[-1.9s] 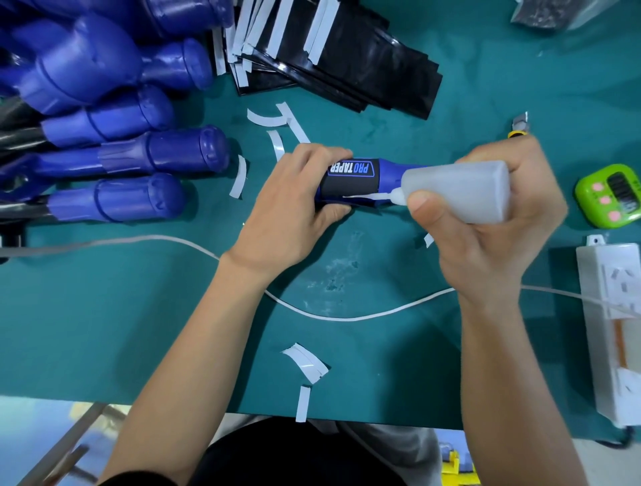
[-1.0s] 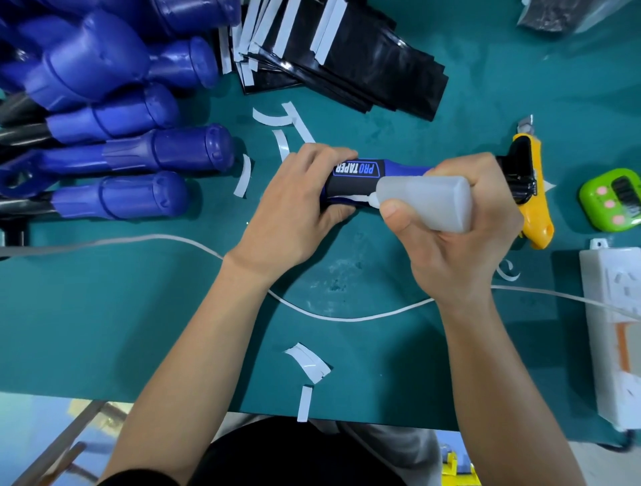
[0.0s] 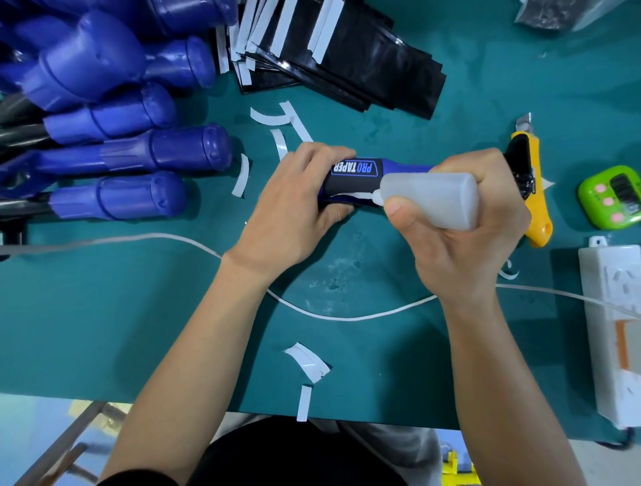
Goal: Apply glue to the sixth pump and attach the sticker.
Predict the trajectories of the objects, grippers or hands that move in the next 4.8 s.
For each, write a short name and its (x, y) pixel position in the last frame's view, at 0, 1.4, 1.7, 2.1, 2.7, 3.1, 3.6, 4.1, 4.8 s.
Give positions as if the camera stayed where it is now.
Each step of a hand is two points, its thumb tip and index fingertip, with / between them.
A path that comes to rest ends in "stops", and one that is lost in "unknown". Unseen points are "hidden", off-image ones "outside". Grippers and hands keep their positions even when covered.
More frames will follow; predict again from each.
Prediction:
translucent white glue bottle: (426, 199) (532, 122) (496, 100) (477, 93) (477, 103) stops
blue and black pump with ProTaper sticker: (406, 168) (411, 182) (411, 183) (411, 183) (397, 184) stops
left hand: (346, 205)/(346, 157) (349, 207)/(347, 159) (349, 206)/(347, 159) (349, 205)/(347, 160) (348, 205)/(347, 158) (350, 203)/(347, 158) (348, 201)/(345, 157) (358, 200)/(347, 158) (355, 196)/(350, 158)
right hand: (399, 188)/(432, 183) (522, 121)/(512, 115) (491, 104)/(500, 90) (485, 107)/(485, 89) (375, 237)/(379, 166) (374, 206)/(381, 153) (373, 200)/(381, 157) (373, 198)/(381, 156) (381, 196)/(376, 157)

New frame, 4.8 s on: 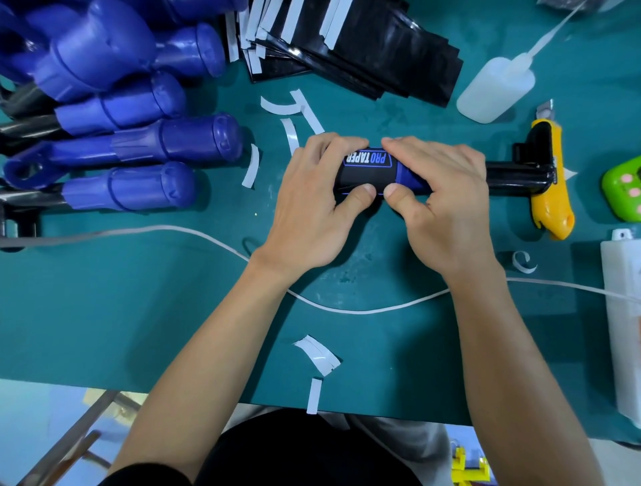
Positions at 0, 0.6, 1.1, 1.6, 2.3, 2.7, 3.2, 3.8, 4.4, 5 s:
blue and black pump with ProTaper sticker: (415, 176) (411, 176) (412, 176) (412, 176) (412, 175) (412, 175) (409, 175) (407, 175) (420, 173) (383, 220)
left hand: (367, 187)/(362, 148) (358, 186)/(360, 149) (359, 186)/(358, 148) (355, 197)/(360, 148) (351, 192)/(353, 149) (345, 189)/(353, 150) (362, 189)/(356, 147) (363, 175)/(352, 148) (333, 161)/(342, 135) (353, 156)/(339, 105)
right hand: (393, 187)/(388, 147) (382, 176)/(390, 149) (378, 181)/(389, 147) (391, 195)/(388, 143) (387, 188)/(387, 144) (390, 188)/(388, 145) (375, 178)/(385, 145) (377, 177)/(383, 144) (437, 192)/(444, 156) (361, 257)/(391, 222)

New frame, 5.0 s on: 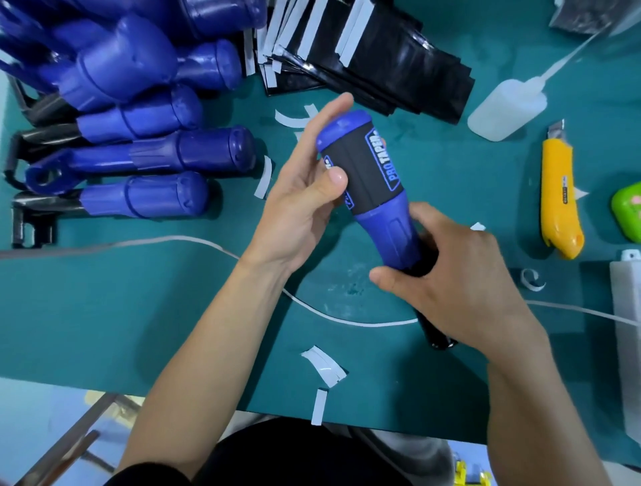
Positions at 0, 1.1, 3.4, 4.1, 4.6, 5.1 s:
blue and black pump with ProTaper sticker: (394, 235) (401, 241) outside outside outside outside
left hand: (367, 173)/(353, 121) (378, 185)/(365, 123) outside outside outside (579, 420)/(630, 464)
right hand: (371, 271)/(401, 236) (376, 273)/(398, 254) unknown

